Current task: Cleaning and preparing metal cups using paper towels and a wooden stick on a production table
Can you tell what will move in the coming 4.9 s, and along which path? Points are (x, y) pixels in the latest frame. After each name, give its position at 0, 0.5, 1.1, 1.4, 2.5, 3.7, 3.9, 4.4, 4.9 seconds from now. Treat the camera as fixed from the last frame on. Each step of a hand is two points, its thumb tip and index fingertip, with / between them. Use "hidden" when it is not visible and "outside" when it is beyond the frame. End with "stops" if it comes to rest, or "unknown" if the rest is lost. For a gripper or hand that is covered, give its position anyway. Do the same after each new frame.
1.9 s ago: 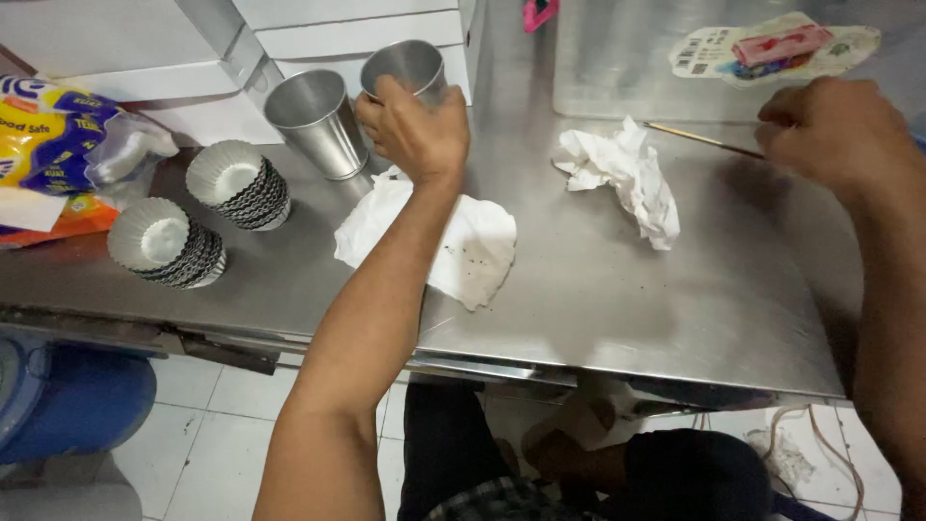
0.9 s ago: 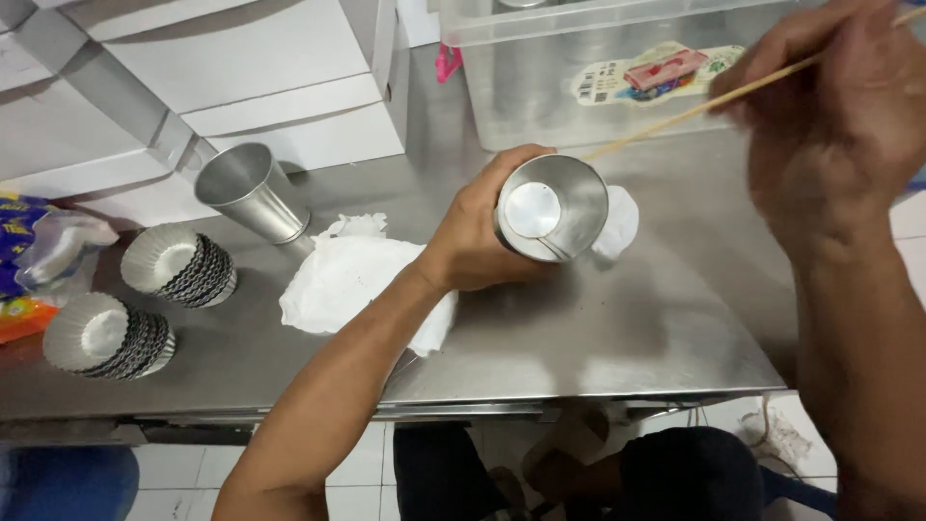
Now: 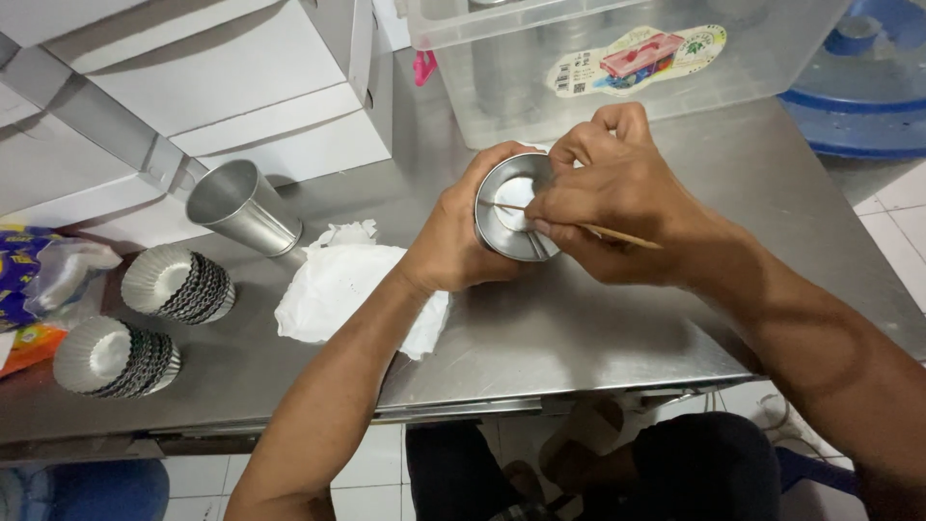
tall metal cup: (518, 207) (523, 203) (526, 197) (521, 196) (528, 209) (543, 225) stops
thin wooden stick: (579, 224) (597, 193) (647, 123) (664, 109) (739, 165) (666, 220) (660, 227) (579, 208) (660, 254)
left hand: (538, 267)/(529, 150) (529, 265)/(523, 148) (533, 256)/(518, 145) (532, 252)/(510, 142) (539, 264)/(523, 148) (542, 284)/(548, 168) (535, 283)/(544, 163) (534, 285)/(548, 164) (531, 285)/(552, 165)
right hand: (539, 226)/(535, 227) (556, 194)/(550, 189) (604, 140)/(588, 154) (640, 111)/(615, 138) (751, 162)/(710, 107) (595, 213)/(611, 192) (600, 222)/(617, 211) (595, 240)/(605, 228) (596, 237)/(591, 212)

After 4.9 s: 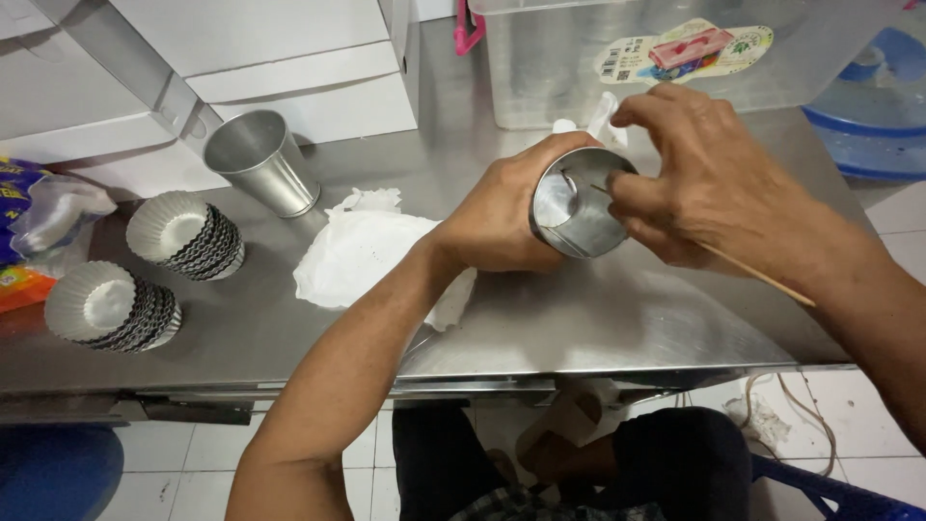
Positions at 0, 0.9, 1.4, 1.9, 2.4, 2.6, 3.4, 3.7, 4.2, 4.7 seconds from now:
tall metal cup: (582, 203) (586, 202) (591, 210) (573, 224) (554, 226) (556, 226) (551, 223) (567, 230) (552, 219) (546, 205)
thin wooden stick: (697, 242) (680, 241) (686, 237) (671, 246) (656, 255) (661, 244) (651, 262) (663, 244) (639, 244) (641, 262)
left hand: (565, 264)/(601, 145) (576, 262)/(602, 144) (588, 265)/(609, 151) (552, 280)/(605, 170) (545, 273)/(583, 167) (551, 278)/(589, 174) (542, 271)/(587, 164) (549, 274)/(606, 176) (555, 272)/(591, 170) (547, 252)/(583, 150)
right hand: (633, 221)/(632, 196) (637, 236)/(628, 218) (635, 236)/(635, 223) (620, 223)/(623, 212) (620, 241)/(632, 250) (611, 228)/(625, 233) (597, 229)/(620, 234) (623, 259)/(630, 257) (621, 246)/(626, 250) (594, 238)/(610, 235)

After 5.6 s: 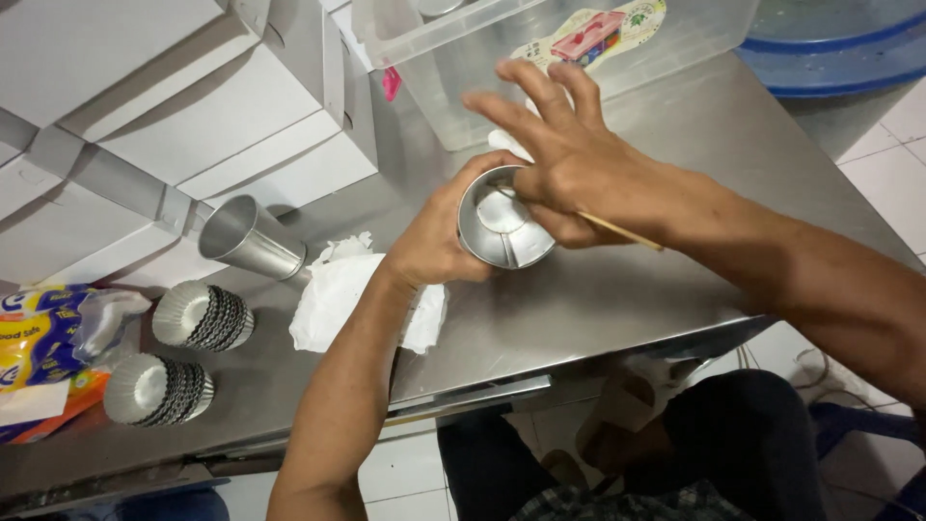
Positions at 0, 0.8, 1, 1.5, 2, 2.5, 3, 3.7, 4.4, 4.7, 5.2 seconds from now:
tall metal cup: (505, 217) (501, 220) (502, 218) (495, 208) (359, 299) (311, 290) (381, 170) (467, 223) (478, 221) (475, 241) (462, 211)
thin wooden stick: (583, 216) (582, 230) (590, 235) (667, 155) (636, 129) (503, 270) (484, 323) stops
crumpled white paper towel: (506, 143) (506, 143) (506, 143) (506, 143) (506, 143) (506, 143) (540, 181) hidden hidden hidden hidden
left hand: (495, 268)/(516, 165) (502, 272)/(518, 167) (499, 274)/(520, 166) (494, 266)/(482, 147) (347, 306)/(388, 246) (296, 288)/(342, 226) (410, 214)/(349, 119) (483, 265)/(480, 165) (443, 173)/(461, 193) (435, 190)/(444, 210) (412, 172)/(430, 169)
right hand: (530, 206)/(541, 200) (534, 231)/(540, 224) (536, 225)/(545, 220) (577, 183)/(573, 181) (595, 117)/(585, 107) (496, 251)/(502, 244) (554, 195)/(542, 149) (495, 283)/(456, 260) (473, 297)/(428, 268) (483, 295)/(446, 270) (490, 265)/(451, 246)

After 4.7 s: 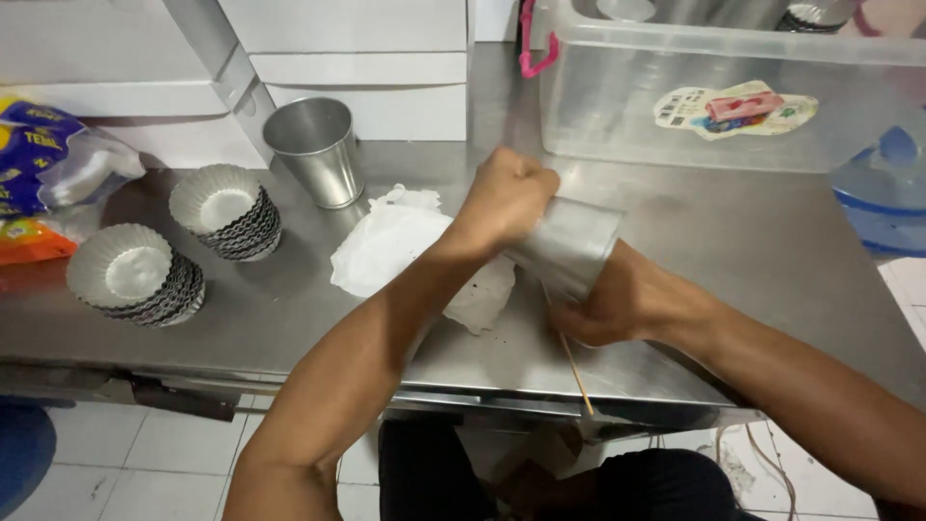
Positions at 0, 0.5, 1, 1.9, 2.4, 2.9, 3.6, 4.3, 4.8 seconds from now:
tall metal cup: (564, 246) (604, 212) (612, 215) (608, 206) (612, 217) (591, 227) (606, 220) (624, 211) (604, 222)
left hand: (548, 180)/(543, 203) (581, 153)/(583, 158) (569, 158)/(575, 163) (568, 158)/(586, 157) (564, 157)/(572, 166) (563, 147)/(569, 182) (564, 149)/(575, 169) (570, 147)/(589, 158) (563, 147)/(585, 169)
right hand: (563, 303)/(534, 264) (590, 275)/(566, 241) (610, 272)/(619, 281) (597, 265)/(595, 261) (605, 273)/(619, 282) (585, 286)/(562, 250) (603, 279)/(595, 247) (605, 273)/(585, 203) (585, 294)/(561, 240)

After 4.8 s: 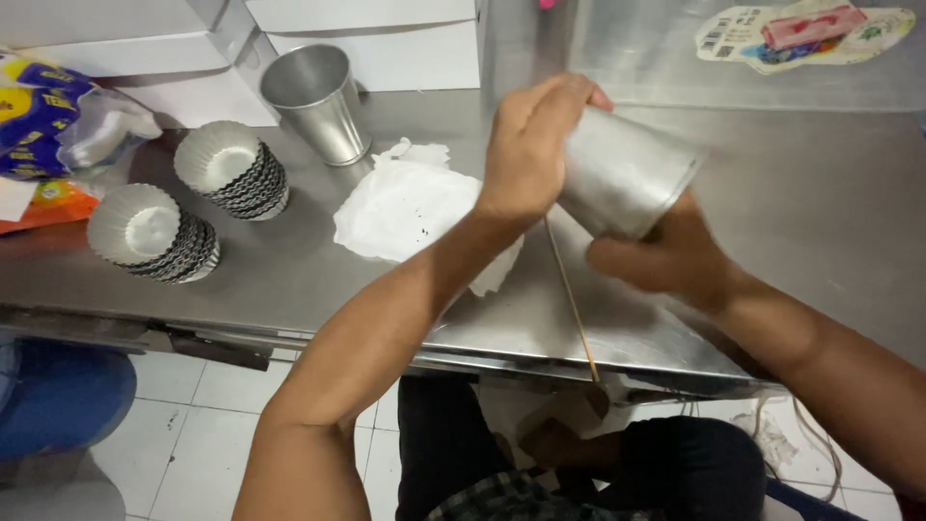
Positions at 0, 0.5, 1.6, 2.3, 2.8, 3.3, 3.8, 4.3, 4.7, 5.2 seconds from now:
tall metal cup: (622, 172) (603, 182) (643, 145) (616, 169) (664, 154) (628, 143) (623, 141) (628, 162) (635, 156) (619, 165)
crumpled white paper towel: hidden hidden hidden hidden hidden (826, 76) (667, 129) (679, 143) (707, 134) (717, 135)
left hand: (575, 83)/(604, 109) (573, 94)/(595, 123) (578, 118)/(614, 100) (563, 92)/(607, 98) (640, 178)/(634, 93) (629, 209)/(603, 107) (648, 210)/(616, 155) (652, 239)/(632, 161) (644, 182)/(654, 155) (629, 197)/(636, 127)
right hand: (599, 254)/(573, 193) (587, 244)/(555, 205) (624, 227)/(607, 162) (594, 233)/(579, 191) (657, 215)/(645, 212) (701, 144)/(689, 134) (673, 115)/(682, 115) (696, 120)/(702, 136) (728, 118)/(708, 130) (741, 113)/(695, 97)

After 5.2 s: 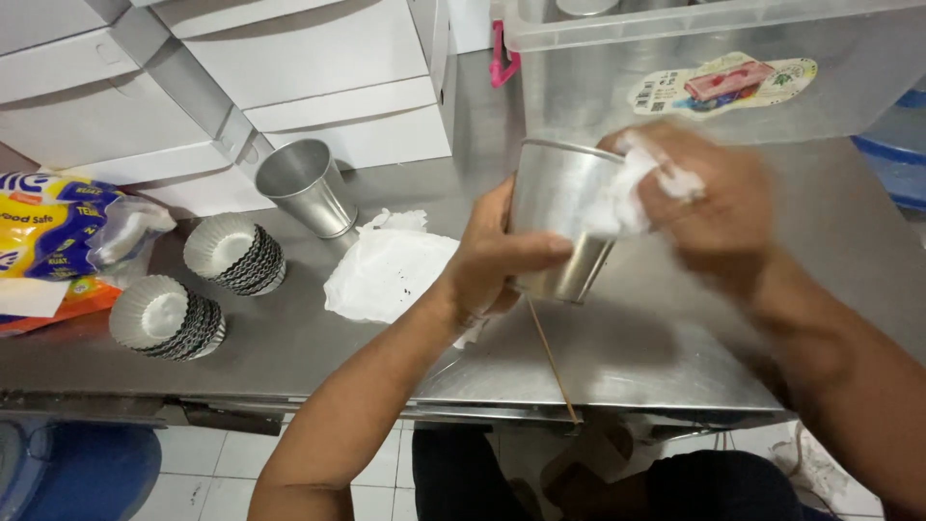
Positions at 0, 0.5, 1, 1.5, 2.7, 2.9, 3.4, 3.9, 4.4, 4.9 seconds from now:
tall metal cup: (561, 217) (559, 223) (567, 222) (549, 205) (551, 218) (564, 205) (547, 210) (535, 191) (423, 124) (456, 155)
thin wooden stick: (547, 347) (547, 347) (547, 347) (547, 347) (547, 347) (547, 347) (547, 347) (547, 347) (540, 316) hidden
crumpled white paper towel: (637, 185) (620, 208) (571, 200) (602, 177) (607, 190) (633, 177) (594, 197) (636, 165) (608, 205) (608, 205)
left hand: (566, 246)/(577, 180) (597, 268)/(574, 180) (610, 261)/(577, 180) (550, 226)/(577, 180) (573, 261)/(587, 202) (560, 240)/(590, 190) (598, 245)/(561, 171) (575, 227)/(510, 152) (472, 151)/(394, 90) (493, 182)/(437, 117)
right hand: (649, 167)/(616, 154) (620, 191)/(609, 202) (586, 176)/(590, 193) (618, 159)/(590, 168) (615, 169)/(598, 175) (620, 160)/(611, 189) (605, 172)/(581, 174) (646, 154)/(617, 130) (513, 269)/(532, 255) (644, 160)/(633, 132)

